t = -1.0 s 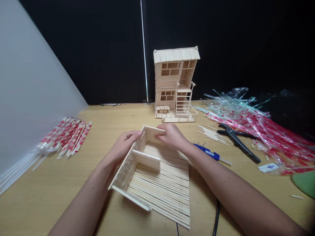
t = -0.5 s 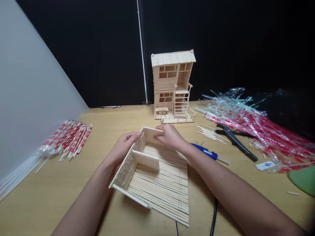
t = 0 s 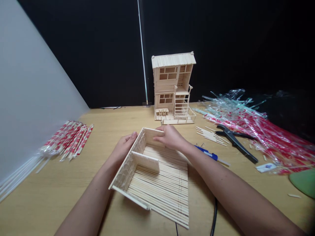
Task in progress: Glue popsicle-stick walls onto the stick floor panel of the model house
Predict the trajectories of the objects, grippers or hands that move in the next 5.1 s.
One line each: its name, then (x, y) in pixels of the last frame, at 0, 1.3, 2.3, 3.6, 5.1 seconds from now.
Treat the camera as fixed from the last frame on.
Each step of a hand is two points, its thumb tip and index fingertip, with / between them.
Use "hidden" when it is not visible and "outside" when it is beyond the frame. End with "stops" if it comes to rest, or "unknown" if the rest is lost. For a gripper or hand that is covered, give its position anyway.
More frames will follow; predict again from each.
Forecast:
unfinished stick house floor with walls: (152, 177) (152, 176) (153, 172) (147, 179) (148, 170)
left hand: (142, 132)/(147, 139) (145, 138)/(149, 146) (107, 194)/(103, 205) (130, 221)/(123, 207) (135, 201)/(130, 186)
right hand: (154, 139)/(153, 137) (158, 146)/(163, 144) (170, 159)/(167, 147) (185, 210)/(179, 197) (225, 144)/(223, 146)

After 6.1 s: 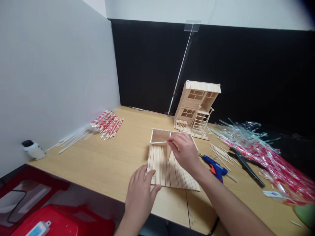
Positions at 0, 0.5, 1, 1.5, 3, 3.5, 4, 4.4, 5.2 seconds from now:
short thin wooden stick: (160, 142) (160, 143) (160, 144) (160, 146) (183, 179) (187, 174) (179, 169) (178, 173) (182, 173)
left hand: (156, 184)/(155, 172) (156, 183)/(155, 172) (156, 183)/(155, 172) (154, 175)/(154, 170) (194, 176)/(196, 177) (192, 170)/(189, 169) (178, 170)/(180, 168) (172, 173)/(182, 169) (181, 165)/(176, 166)
right hand: (169, 141)/(167, 143) (168, 143)/(167, 145) (168, 144)/(167, 146) (169, 148)/(167, 149) (218, 179)/(218, 185) (200, 182)/(196, 179) (185, 171)/(182, 170) (186, 175)/(182, 175) (206, 183)/(203, 177)

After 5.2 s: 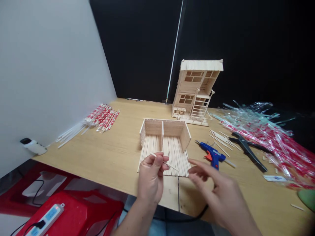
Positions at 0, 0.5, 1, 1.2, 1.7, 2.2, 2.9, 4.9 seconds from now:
short thin wooden stick: (165, 163) (161, 152) (151, 135) stops
left hand: (162, 155)/(161, 155) (164, 151)/(163, 152) (153, 133)/(151, 136) stops
right hand: (193, 172)/(191, 165) (171, 157)/(167, 157) (175, 158)/(172, 154) (176, 158)/(173, 155) (176, 159)/(172, 158) (176, 161)/(173, 161) (166, 159)/(166, 145) (214, 163)/(218, 167)

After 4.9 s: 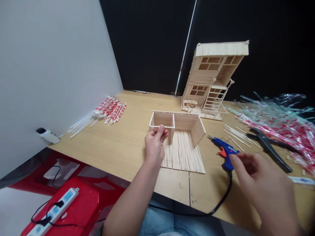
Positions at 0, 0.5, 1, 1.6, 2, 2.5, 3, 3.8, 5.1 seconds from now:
short thin wooden stick: (161, 127) (162, 126) (162, 136) (173, 141) (177, 143) (177, 144) (177, 145) (183, 152) (185, 154)
blue hot glue gun: (226, 149) (229, 150) (245, 148) (230, 172) (234, 178) (233, 179) (234, 180) (245, 184) (253, 193)
left hand: (164, 125)/(161, 129) (164, 124)/(160, 127) (163, 135)/(161, 136) (173, 139)/(172, 139) (178, 141)/(175, 141) (176, 141)/(175, 142) (176, 143)/(176, 142) (185, 154)/(191, 154) (184, 156)/(193, 153)
right hand: (232, 161)/(235, 165) (223, 157)/(230, 166) (238, 166)/(246, 160) (226, 180)/(207, 181) (230, 185)/(209, 187) (226, 184)/(208, 192) (228, 186)/(209, 193) (237, 191)/(213, 192) (241, 202)/(219, 196)

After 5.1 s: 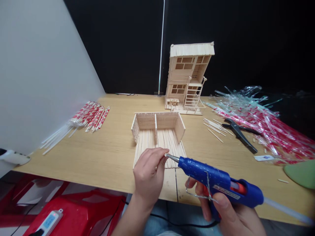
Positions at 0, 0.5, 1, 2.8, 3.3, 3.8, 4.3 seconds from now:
short thin wooden stick: (165, 155) (165, 155) (152, 144) (143, 130) stops
blue hot glue gun: (219, 183) (219, 184) (249, 169) hidden (231, 157) stops
left hand: (165, 156)/(172, 153) (165, 156)/(172, 153) (154, 143)/(153, 143) (144, 128)/(144, 130) stops
right hand: (213, 192)/(197, 189) (212, 196)/(197, 193) (252, 176)/(221, 178) unknown

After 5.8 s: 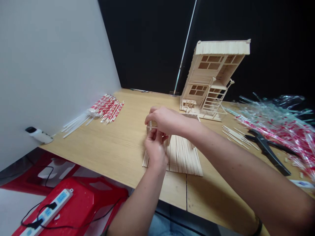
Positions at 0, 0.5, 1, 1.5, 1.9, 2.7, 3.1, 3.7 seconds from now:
left hand: (163, 125)/(161, 130) (164, 126)/(162, 131) (165, 127)/(162, 130) (166, 127)/(162, 126) (166, 129)/(164, 129) (151, 130)/(151, 124) stops
right hand: (157, 127)/(148, 126) (158, 127)/(149, 125) (157, 124)/(149, 125) (152, 126)/(149, 126) (153, 126)/(149, 126) (152, 125)/(149, 125) (151, 125)/(153, 129) (151, 126)/(154, 129)

